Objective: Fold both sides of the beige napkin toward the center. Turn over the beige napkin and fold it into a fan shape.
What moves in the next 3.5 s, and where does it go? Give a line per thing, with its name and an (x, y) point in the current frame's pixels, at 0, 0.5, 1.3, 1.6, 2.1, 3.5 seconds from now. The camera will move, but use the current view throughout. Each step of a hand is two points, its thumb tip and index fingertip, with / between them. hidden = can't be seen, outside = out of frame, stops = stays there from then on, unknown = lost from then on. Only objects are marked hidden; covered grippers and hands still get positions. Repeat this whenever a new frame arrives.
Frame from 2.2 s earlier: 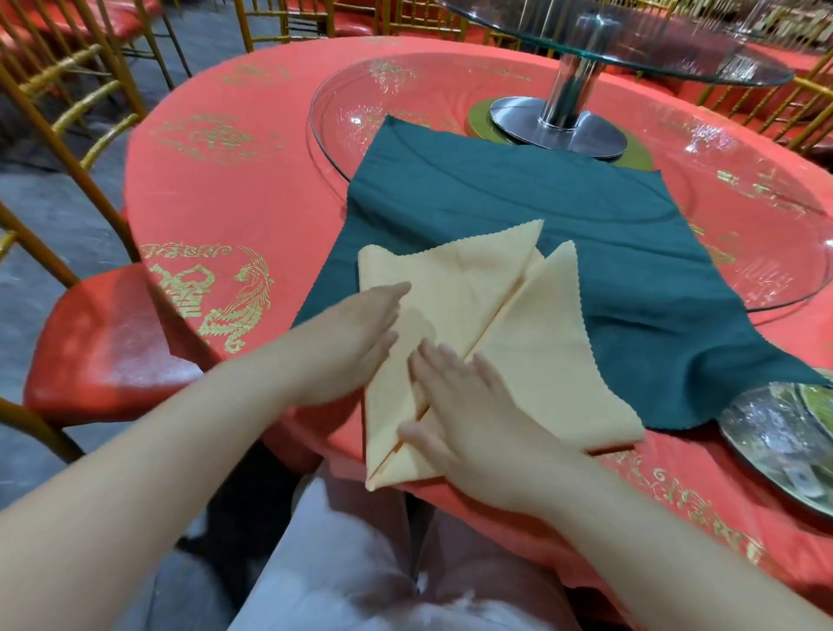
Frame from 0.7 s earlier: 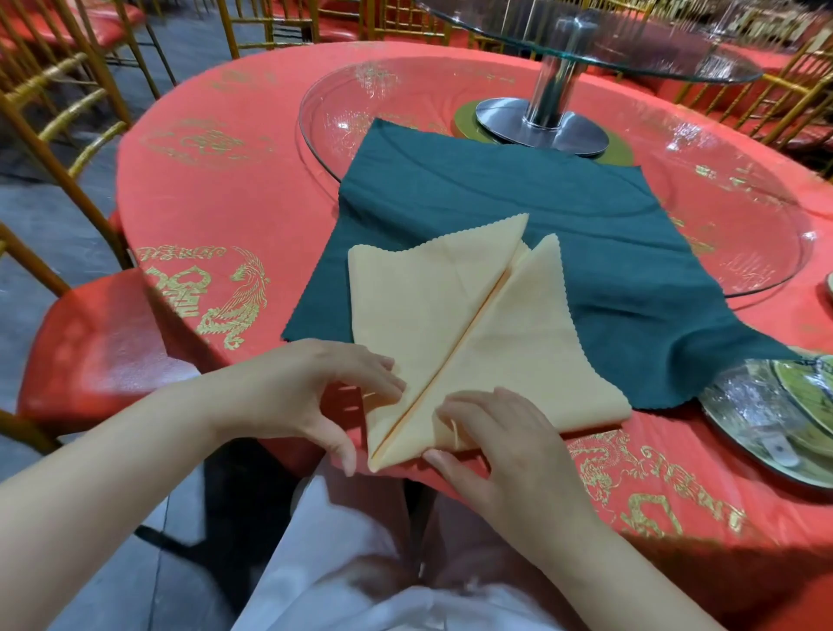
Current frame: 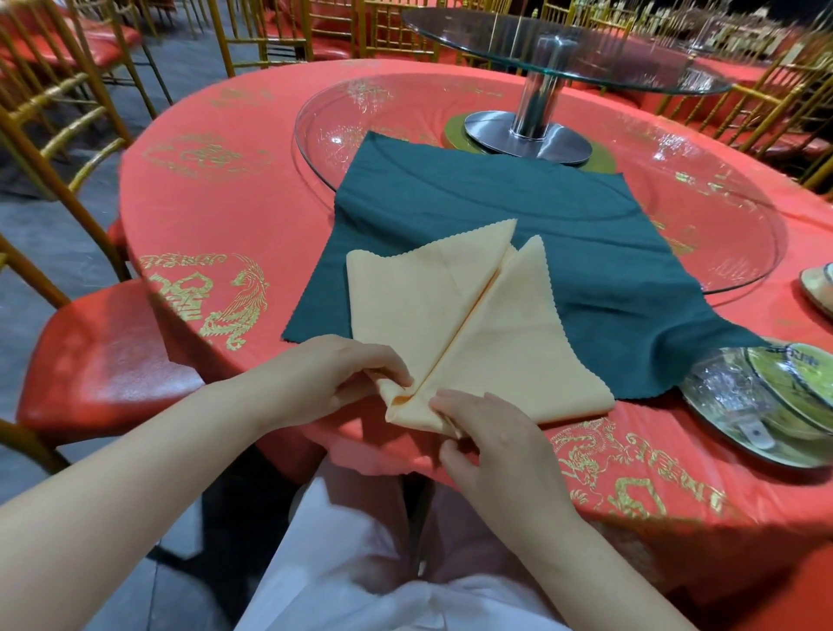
beige cloth napkin: (466, 332) (475, 338) (476, 408) (471, 413) (458, 417) (464, 420)
left hand: (378, 383)/(412, 376) (433, 304)/(425, 299) (460, 301)/(459, 298) (467, 284)/(471, 285) (461, 277)/(455, 273) (476, 314)/(469, 294)
right hand: (457, 436)/(436, 402) (510, 347)/(508, 374) (523, 308)/(537, 320) (531, 311)/(535, 330) (510, 294)/(510, 315) (534, 406)/(574, 350)

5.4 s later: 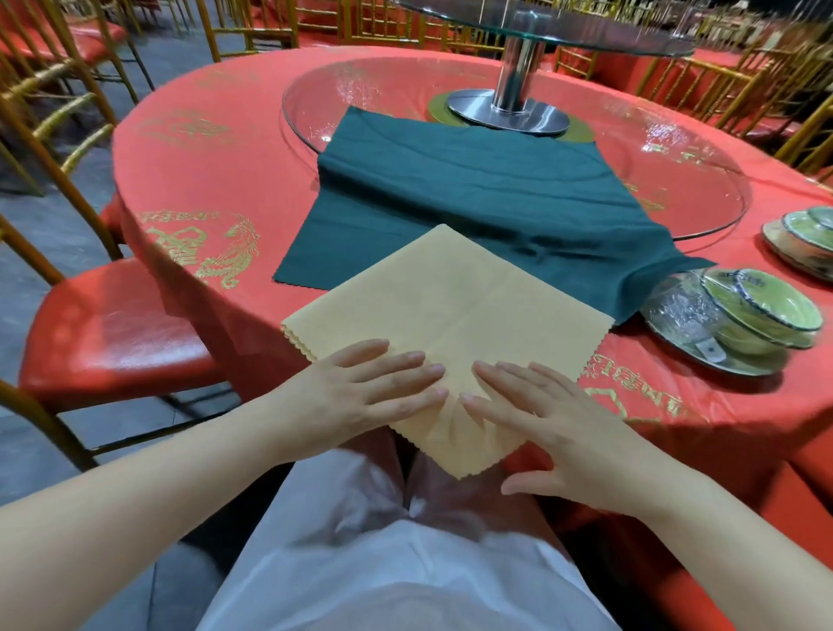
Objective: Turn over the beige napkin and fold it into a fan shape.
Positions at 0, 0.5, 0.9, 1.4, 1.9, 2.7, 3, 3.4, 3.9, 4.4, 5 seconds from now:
beige cloth napkin: (449, 332) (448, 341) (451, 346) (458, 323) (448, 287) (447, 289) (453, 295) (454, 292) (454, 289) (457, 279) (465, 281)
right hand: (497, 487)/(463, 390) (500, 464)/(468, 390) (513, 423)/(493, 398) (511, 350)/(513, 348) (472, 248)/(503, 262) (464, 245)/(484, 253) (464, 243)/(486, 252) (467, 242)/(488, 253) (469, 240)/(489, 254) (479, 301)/(471, 272) (556, 327)/(543, 282)

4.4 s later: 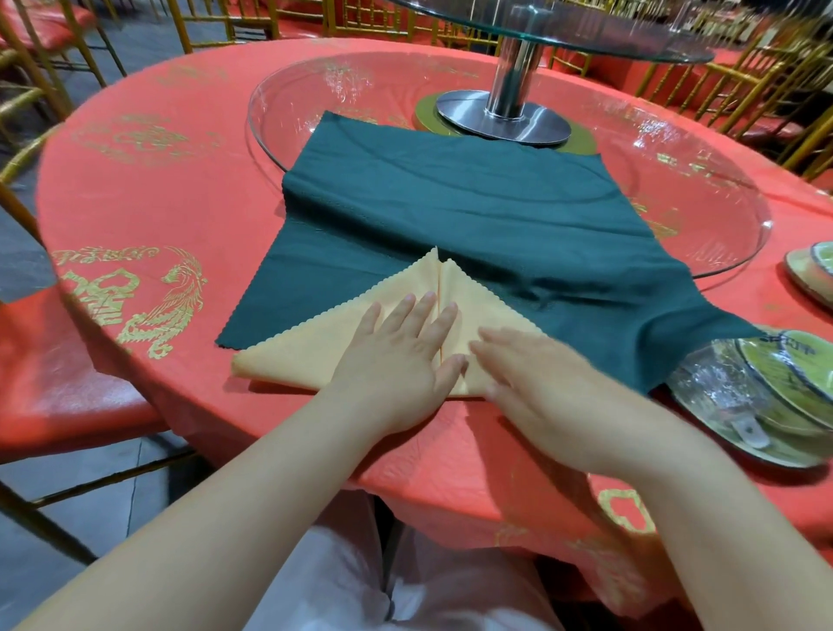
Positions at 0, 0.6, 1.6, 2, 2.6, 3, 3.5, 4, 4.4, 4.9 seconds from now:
beige cloth napkin: (445, 338) (455, 341) (415, 345) (417, 349) (448, 342) (442, 341) (451, 346) (455, 344) (436, 324) (320, 343)
left hand: (458, 349)/(453, 293) (458, 349)/(449, 296) (391, 359)/(373, 300) (375, 368)/(367, 309) (436, 311)/(439, 269) (435, 309)/(441, 258) (454, 325)/(458, 283) (454, 317)/(450, 288) (408, 251)/(428, 252) (275, 366)/(291, 321)
right hand: (472, 377)/(463, 331) (570, 424)/(549, 341) (415, 336)/(409, 291) (412, 334)/(409, 288) (466, 355)/(468, 300) (451, 347)/(451, 297) (532, 373)/(551, 319) (567, 359)/(591, 364) (520, 255)/(544, 260) (314, 248)/(338, 262)

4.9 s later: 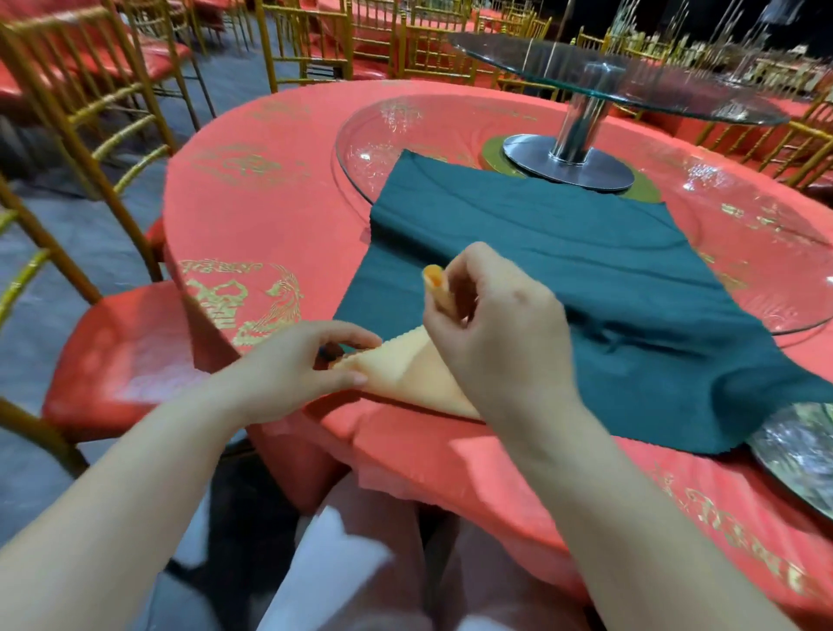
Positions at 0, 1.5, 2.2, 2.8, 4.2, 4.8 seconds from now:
beige cloth napkin: (419, 364) (452, 365) (456, 367) (458, 384) (452, 393) (456, 396)
left hand: (367, 380)/(386, 341) (441, 369)/(440, 316) (478, 396)/(456, 325) (415, 353)/(401, 348) (471, 416)/(376, 327) (486, 438)/(447, 344)
right hand: (432, 282)/(454, 296) (444, 384)/(444, 322) (482, 308)/(464, 277) (502, 330)/(528, 334) (520, 410)/(498, 341) (460, 425)/(445, 358)

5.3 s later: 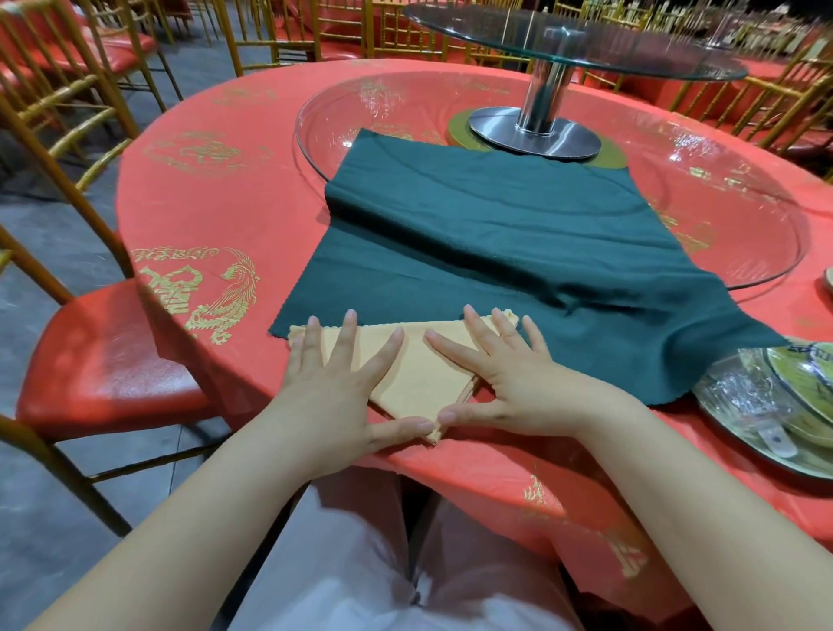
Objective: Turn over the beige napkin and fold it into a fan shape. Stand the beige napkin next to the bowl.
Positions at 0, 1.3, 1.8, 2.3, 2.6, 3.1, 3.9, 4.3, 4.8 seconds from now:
beige cloth napkin: (414, 367) (497, 404) (493, 429) (616, 366) outside outside (823, 357) outside (815, 322)
left hand: (432, 436)/(406, 320) (473, 336)/(486, 310) (476, 350)/(477, 342) (628, 274)/(629, 270) outside outside (805, 319)/(808, 305) (821, 319)/outside (736, 329)/(696, 297)
right hand: (443, 427)/(424, 334) (533, 312)/(500, 284) (521, 363)/(502, 339) (682, 304)/(659, 290) outside outside outside outside (709, 319)/(683, 284)

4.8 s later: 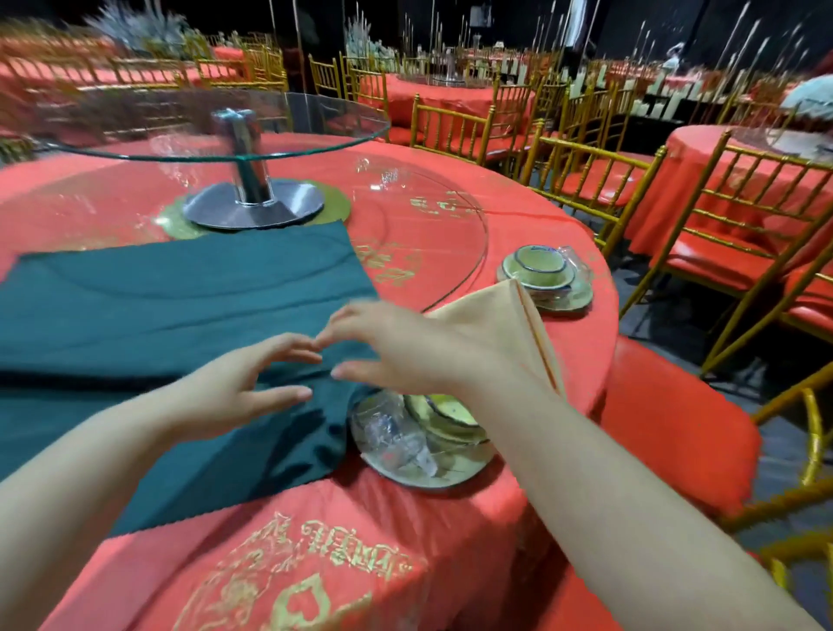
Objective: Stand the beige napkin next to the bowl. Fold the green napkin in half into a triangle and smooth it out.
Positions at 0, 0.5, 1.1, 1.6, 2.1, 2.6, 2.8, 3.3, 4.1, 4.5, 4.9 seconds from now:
dark green cloth napkin: (182, 332) (182, 332) (182, 332) (225, 344) (204, 347) (140, 363) (157, 363) (164, 359) (168, 353) (186, 334) (148, 335)
left hand: (308, 405)/(323, 363) (50, 572)/(96, 474) outside outside outside outside/(15, 550) outside outside outside outside outside
right hand: (326, 385)/(309, 354) (199, 503)/(190, 470) (25, 551)/(50, 531) outside/(23, 531) (330, 493)/(284, 476) (139, 477)/(123, 480) (152, 433)/(121, 425) (112, 323)/(122, 323) (48, 314)/(37, 260) (138, 343)/(145, 314) (142, 348)/(142, 316)

